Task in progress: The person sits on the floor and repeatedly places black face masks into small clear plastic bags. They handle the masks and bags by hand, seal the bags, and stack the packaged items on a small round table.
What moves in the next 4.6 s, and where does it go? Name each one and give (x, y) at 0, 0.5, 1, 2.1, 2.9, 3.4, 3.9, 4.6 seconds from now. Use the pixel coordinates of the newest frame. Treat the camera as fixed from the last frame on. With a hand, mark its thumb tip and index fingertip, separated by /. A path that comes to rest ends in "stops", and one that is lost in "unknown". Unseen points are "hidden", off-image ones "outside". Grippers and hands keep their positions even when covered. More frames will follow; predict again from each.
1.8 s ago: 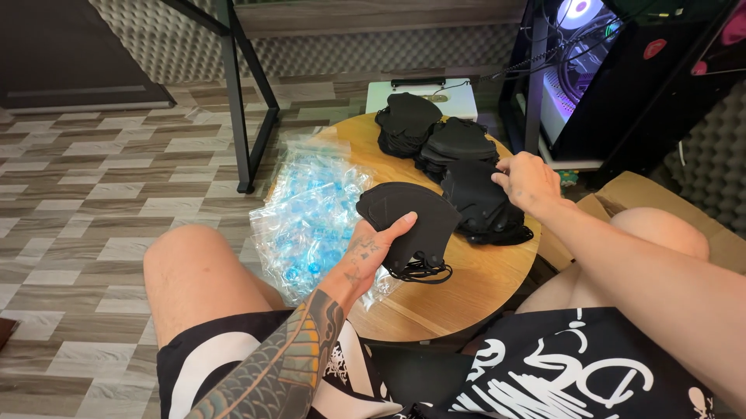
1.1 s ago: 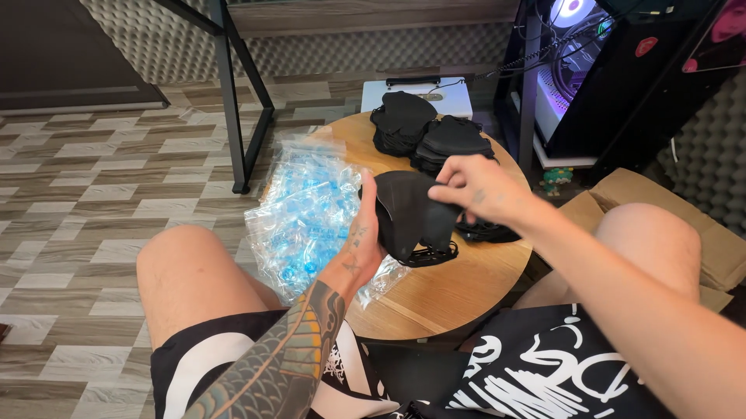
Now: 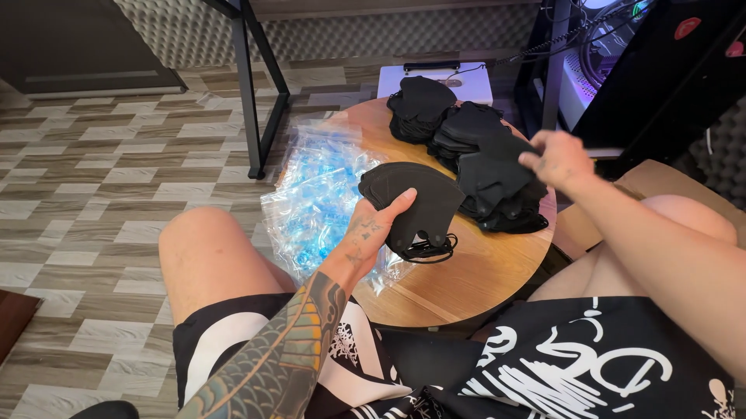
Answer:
stack of black face masks: (417, 205) (427, 212) (440, 203) (431, 209) (426, 195) (429, 192) (431, 189) (434, 181)
black face mask: (494, 169) (432, 198) hidden hidden hidden hidden hidden hidden
left hand: (429, 186)/(406, 187) (422, 154)/(408, 181) (445, 193)/(409, 199) (431, 172)/(392, 143) (392, 138)/(407, 138) (379, 131)/(400, 147) (386, 126)/(409, 135) (391, 127)/(407, 109)
right hand: (520, 157)/(528, 146) (453, 174)/(462, 160) (454, 195)/(468, 193) (427, 183)/(465, 197) (436, 153)/(454, 170) (418, 175)/(431, 181) (440, 148)/(446, 165) (442, 153)/(442, 169)

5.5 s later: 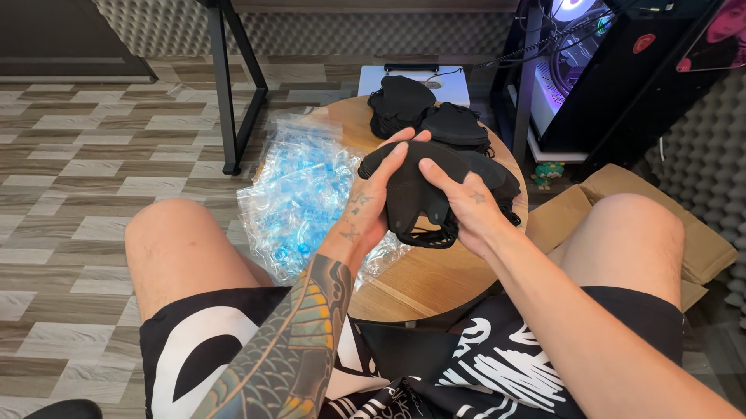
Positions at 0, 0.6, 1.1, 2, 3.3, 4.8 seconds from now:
stack of black face masks: (417, 186) (423, 190) (433, 178) (477, 201) (394, 258) (412, 252)
clear plastic bag with blue print: hidden hidden hidden (306, 218) (294, 190) (353, 242)
left hand: (403, 144)/(413, 130) (401, 142)/(418, 132) (427, 175)/(404, 163) (309, 222)/(288, 202) (279, 155)/(291, 155) (360, 214)/(368, 216)
right hand: (419, 159)/(420, 163) (424, 163)/(425, 162) (433, 157)/(448, 149) (480, 178)/(484, 182) (391, 240)/(405, 240) (407, 231)/(412, 231)

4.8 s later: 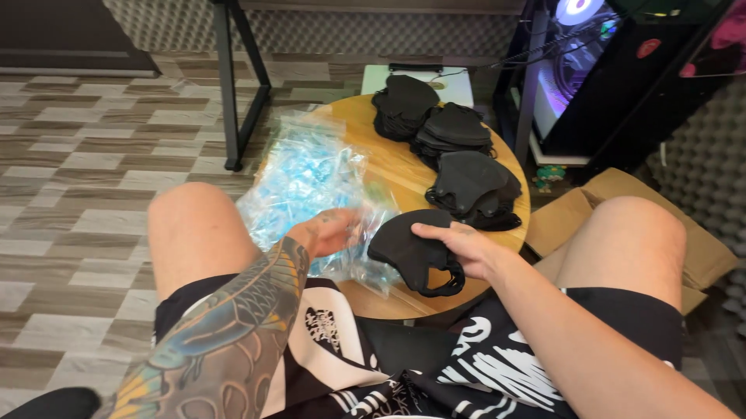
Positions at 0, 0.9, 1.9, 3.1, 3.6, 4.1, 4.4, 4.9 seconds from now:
stack of black face masks: (415, 249) (445, 184) (409, 188) (451, 159) (481, 155) (479, 162) (472, 173) (454, 210)
clear plastic bag with blue print: (356, 239) (391, 158) (343, 74) (387, 139) (412, 134) (412, 139) (408, 153) (404, 191)
left hand: (363, 211)/(371, 214) (345, 141)/(363, 142) (331, 104)/(322, 95) (375, 102)/(367, 98) (349, 124)/(359, 75) (359, 122)/(368, 76) (366, 124)/(368, 120) (350, 129)/(352, 127)
right hand: (411, 229)/(416, 229) (441, 158)/(441, 151) (421, 160)/(415, 142) (442, 138)/(433, 139) (496, 123)/(485, 118) (493, 131)/(482, 127) (483, 143)/(471, 147) (439, 190)/(428, 177)

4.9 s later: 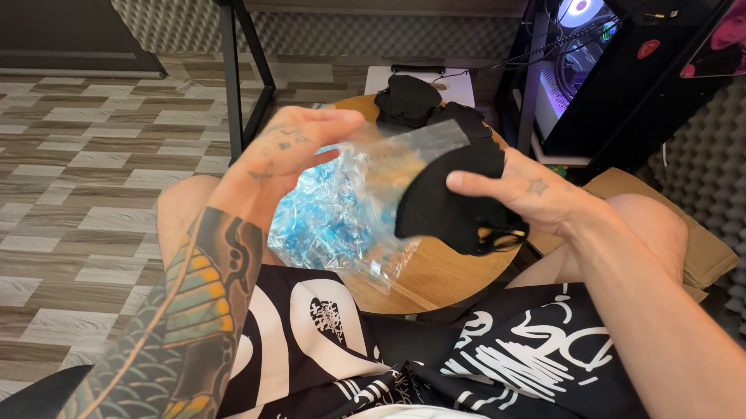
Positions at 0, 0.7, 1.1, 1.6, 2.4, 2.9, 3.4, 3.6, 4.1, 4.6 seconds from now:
stack of black face masks: (457, 198) (446, 208) (462, 192) (462, 159) (523, 130) (463, 83) (469, 95) (493, 54) (464, 97) (460, 142)
clear plastic bag with blue print: (408, 180) (403, 160) (401, 169) (391, 172) (403, 182) (412, 182) (414, 191) (394, 185) (413, 190) (420, 187)
left hand: (356, 120)/(358, 120) (349, 117)/(348, 114) (354, 92)/(374, 109) (342, 88)/(351, 86) (383, 165)/(394, 128) (397, 176)/(413, 123) (391, 170)/(398, 157) (382, 174)/(401, 147) (392, 184)/(416, 132) (406, 182)/(425, 137)
right hand: (442, 178)/(431, 167) (446, 192)/(433, 184) (467, 167)/(448, 156) (471, 128)/(463, 142) (532, 103)/(527, 101) (449, 74)/(494, 68) (456, 85)/(494, 84) (494, 23)/(509, 16) (453, 79)/(453, 100) (429, 146)/(487, 105)

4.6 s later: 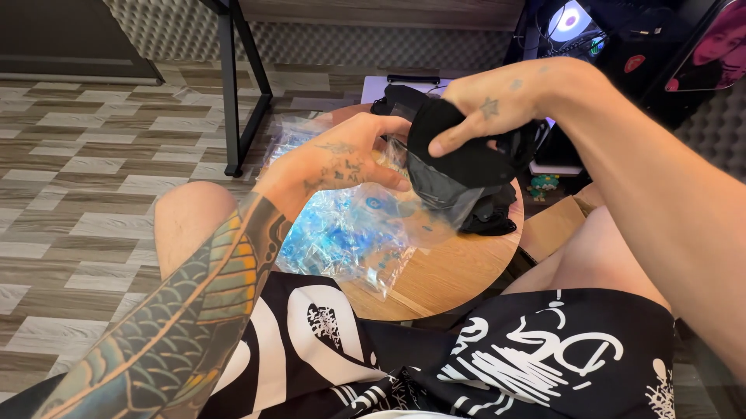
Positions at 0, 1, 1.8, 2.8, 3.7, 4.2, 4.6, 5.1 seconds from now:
stack of black face masks: (460, 149) (454, 181) (439, 203) (424, 196) (416, 152) (423, 145) (419, 161) (428, 156)
clear plastic bag with blue print: (422, 192) (413, 201) (415, 206) (418, 194) (420, 136) (426, 123) (420, 143) (434, 136)
left hand: (409, 187)/(427, 144) (423, 190)/(437, 135) (430, 203)/(429, 166) (445, 203)/(451, 115) (411, 142)/(414, 71) (409, 113)/(410, 36) (415, 127)/(421, 58) (411, 96)/(419, 46)
right hand: (430, 152)/(487, 114) (427, 162)/(456, 170) (428, 188)/(424, 179) (412, 191)/(435, 194) (498, 65)/(500, 39) (483, 124)/(485, 64) (442, 126)/(421, 124) (474, 101)/(459, 88)

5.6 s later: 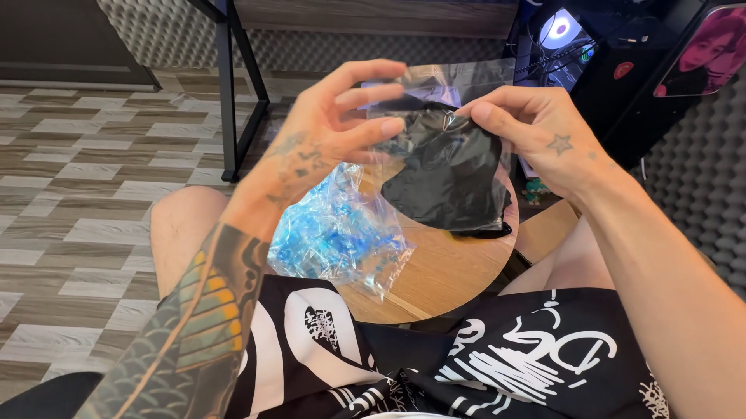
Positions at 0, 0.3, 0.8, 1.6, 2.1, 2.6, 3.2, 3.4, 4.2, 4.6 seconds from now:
stack of black face masks: (445, 169) (444, 170) (445, 149) (441, 177) (430, 174) (437, 174) (443, 162) (434, 165) (431, 179) (428, 172)
clear plastic bag with blue print: (441, 149) (440, 149) (442, 137) (436, 159) (430, 160) (435, 158) (443, 143) (432, 148) (431, 169) (428, 163)
left hand: (403, 124)/(407, 76) (412, 101)/(416, 53) (386, 115)/(355, 98) (398, 89)/(398, 98) (388, 95)/(388, 118) (387, 87)/(380, 113) (397, 82)/(365, 71) (424, 86)/(426, 97) (412, 109)/(390, 94) (412, 120)/(414, 100)
right hand: (471, 109)/(455, 117) (477, 101)/(487, 86) (484, 81)/(474, 81) (510, 87)/(490, 83) (511, 115)/(482, 117) (505, 113)/(486, 88) (522, 86)/(514, 106) (499, 109)/(497, 98) (450, 131)/(451, 134) (466, 116)/(452, 118)

